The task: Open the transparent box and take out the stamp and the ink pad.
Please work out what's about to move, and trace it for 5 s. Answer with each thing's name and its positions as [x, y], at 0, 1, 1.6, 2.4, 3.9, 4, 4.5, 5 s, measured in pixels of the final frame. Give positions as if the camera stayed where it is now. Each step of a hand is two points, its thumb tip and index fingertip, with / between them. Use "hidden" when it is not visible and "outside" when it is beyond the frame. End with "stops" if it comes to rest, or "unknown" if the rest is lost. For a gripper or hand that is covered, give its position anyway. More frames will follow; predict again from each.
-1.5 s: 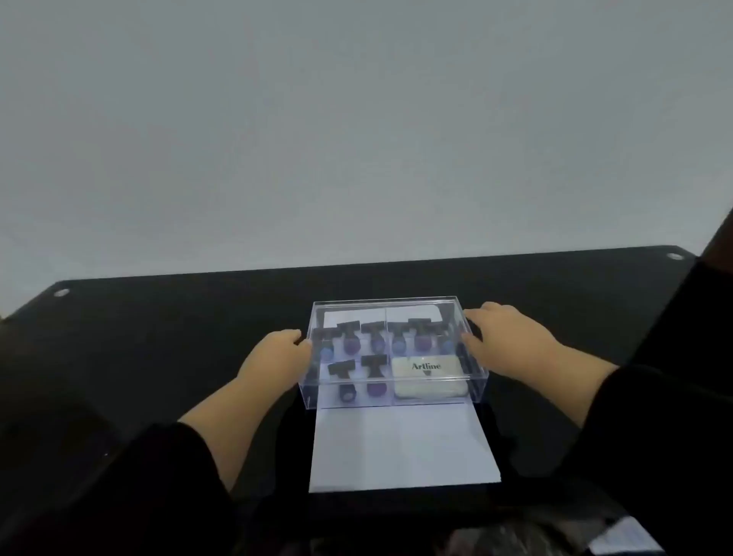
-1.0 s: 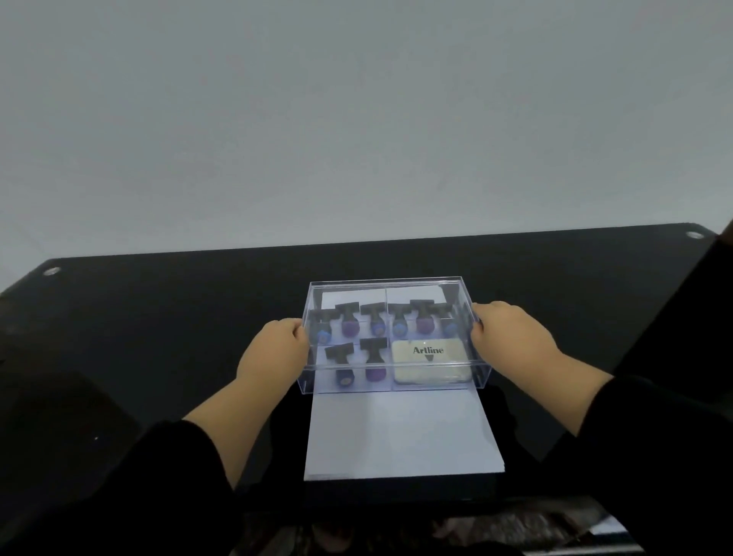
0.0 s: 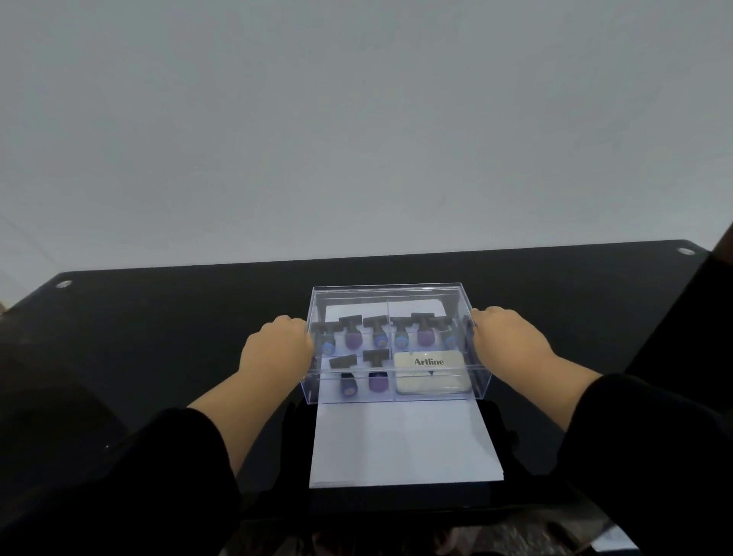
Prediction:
clear plastic lid: [395, 326] [234, 332] [199, 375] [205, 385] [182, 386] stops
left hand: [305, 338]/[302, 338] [115, 376]/[123, 384] [71, 432]/[79, 437] [80, 432]/[85, 433] [348, 348]/[352, 328] [374, 346]/[376, 321] [402, 352]/[396, 318] [398, 351]/[396, 320]
right hand: [480, 334]/[472, 323] [316, 297]/[314, 296] [269, 332]/[269, 332] [277, 347]/[272, 356] [409, 334]/[429, 346] [425, 339]/[444, 350] [425, 354]/[442, 342] [432, 347]/[444, 338]

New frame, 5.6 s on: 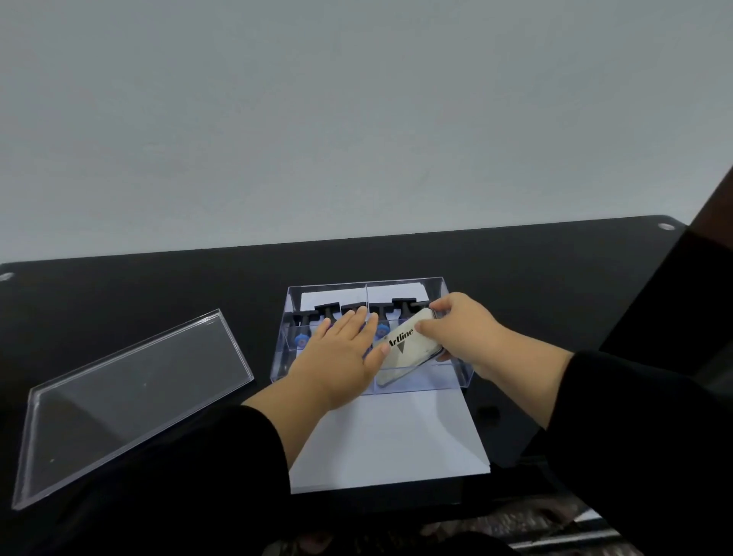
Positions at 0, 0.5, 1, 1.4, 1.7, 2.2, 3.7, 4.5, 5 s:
transparent compartment box: [374, 329] [374, 329] [374, 329] [374, 329] [374, 329] [374, 329] [372, 327] [363, 260] [362, 259]
Artline ink pad: [408, 345] [488, 309] [518, 356] [513, 368] [511, 370] [510, 375] [504, 379] stops
left hand: [381, 341]/[376, 308] [387, 322]/[381, 304] [442, 333]/[434, 303] [440, 335]/[434, 303] [440, 335]/[434, 303] [440, 335]/[435, 303] [286, 342]/[275, 289] [291, 264]/[286, 234] [295, 262]/[291, 236]
right hand: [418, 320]/[427, 308] [514, 289]/[506, 281] [552, 341]/[553, 332] [544, 354]/[546, 343] [553, 370]/[550, 362] [549, 375]/[551, 376] [460, 321]/[452, 278] [429, 251]/[425, 234] [423, 253]/[422, 231]

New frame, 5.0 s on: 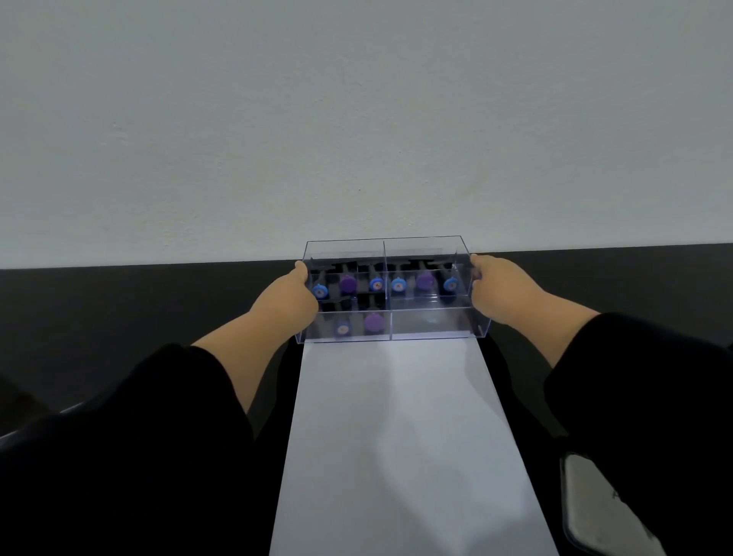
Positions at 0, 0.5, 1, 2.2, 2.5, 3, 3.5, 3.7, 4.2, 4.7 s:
Artline ink pad: [602, 508] [602, 508] [602, 508] [591, 440] [572, 407] [571, 407] [581, 402] [576, 391] stops
left hand: [299, 293]/[296, 256] [312, 297]/[305, 273] [426, 382]/[425, 342] [565, 470]/[546, 374] [540, 426]/[519, 344] [532, 423]/[514, 345] [533, 422]/[505, 337] [533, 422]/[507, 338] [538, 422]/[511, 338] [539, 424]/[508, 340]
right hand: [476, 288]/[473, 256] [472, 281]/[476, 256] [595, 412]/[572, 348] [653, 487]/[606, 410] [619, 447]/[587, 382] [607, 447]/[590, 388] [629, 360]/[616, 374] [631, 328]/[611, 359] [610, 346]/[598, 344] [614, 350]/[596, 343]

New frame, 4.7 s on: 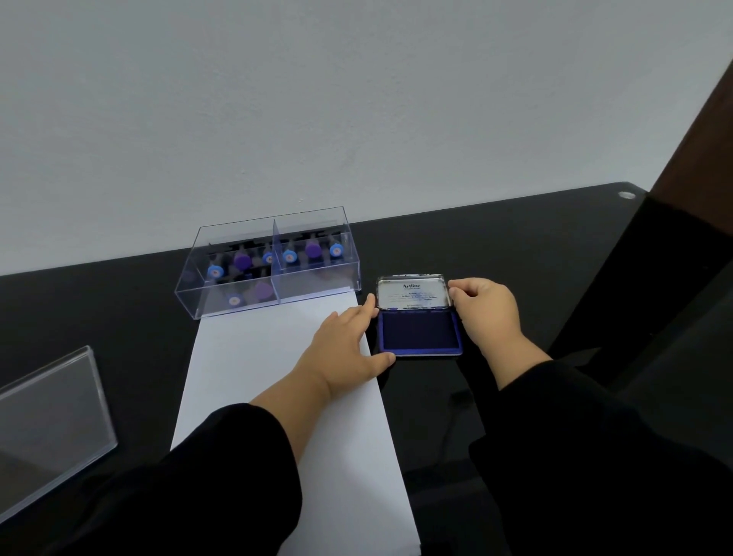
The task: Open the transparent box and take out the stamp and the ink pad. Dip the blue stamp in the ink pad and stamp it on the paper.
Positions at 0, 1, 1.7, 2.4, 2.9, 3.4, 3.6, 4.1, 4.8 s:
Artline ink pad: [418, 321] [383, 331] stops
blue-topped black stamp: [336, 246] [336, 246] hidden hidden [316, 221] [317, 232] [320, 220] [384, 239] [408, 301]
left hand: [395, 350]/[373, 288] [266, 247]/[270, 218] [243, 258]/[242, 235] [241, 257]/[242, 235] [242, 258]/[242, 235] [243, 257]/[241, 238] [249, 254]/[243, 233] [300, 326]/[299, 287] [304, 344]/[299, 309]
right hand: [456, 284]/[446, 281] [337, 221]/[330, 216] [295, 227]/[321, 244] [292, 227]/[322, 241] [303, 219]/[321, 223] [320, 224]/[317, 221] [326, 213]/[320, 213] [370, 239]/[374, 216] [397, 296]/[398, 273]

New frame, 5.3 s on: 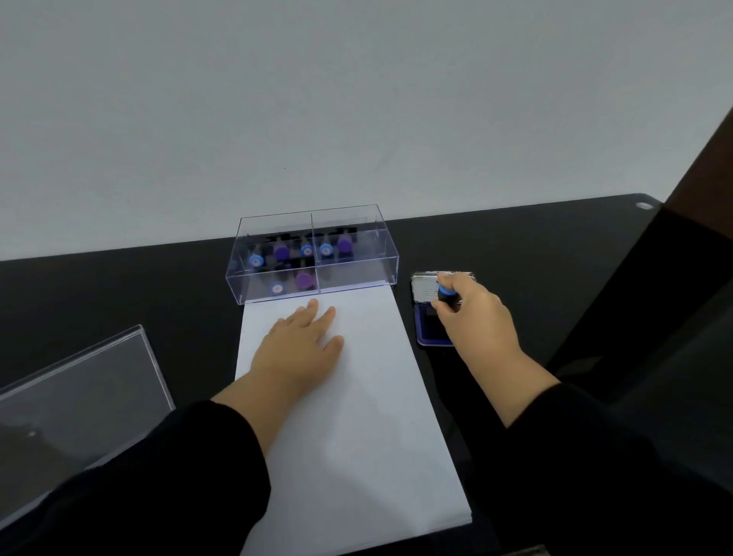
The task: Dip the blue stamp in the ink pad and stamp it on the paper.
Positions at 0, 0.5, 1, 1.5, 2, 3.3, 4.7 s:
blue-topped black stamp: [447, 298] [449, 293] [382, 269] [372, 278] [371, 280] [405, 263] [401, 262]
right hand: [439, 297]/[440, 273] [439, 292]/[441, 276] [375, 268]/[383, 258] [367, 274]/[369, 263] [366, 275]/[365, 268] [398, 255]/[409, 242] [393, 257]/[404, 242]

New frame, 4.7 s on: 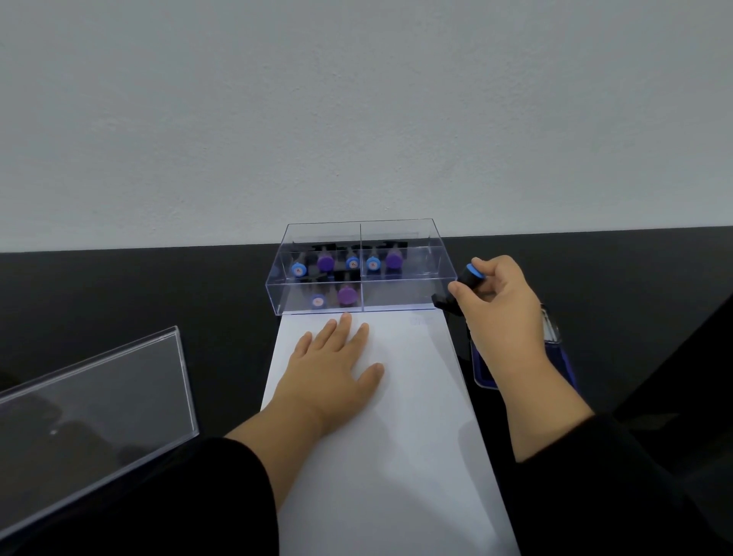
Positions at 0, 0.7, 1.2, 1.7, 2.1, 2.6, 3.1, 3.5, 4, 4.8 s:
blue-topped black stamp: [463, 285] [516, 312] [518, 340] [520, 341] [502, 321] [434, 304] [431, 313] [432, 312] [432, 312] [476, 295]
right hand: [453, 278]/[468, 262] [503, 313]/[512, 292] [510, 341]/[513, 322] [511, 343]/[514, 331] [494, 320]/[496, 308] [426, 303]/[430, 296] [423, 310]/[426, 306] [424, 310]/[430, 305] [423, 308]/[430, 303] [466, 288]/[483, 280]

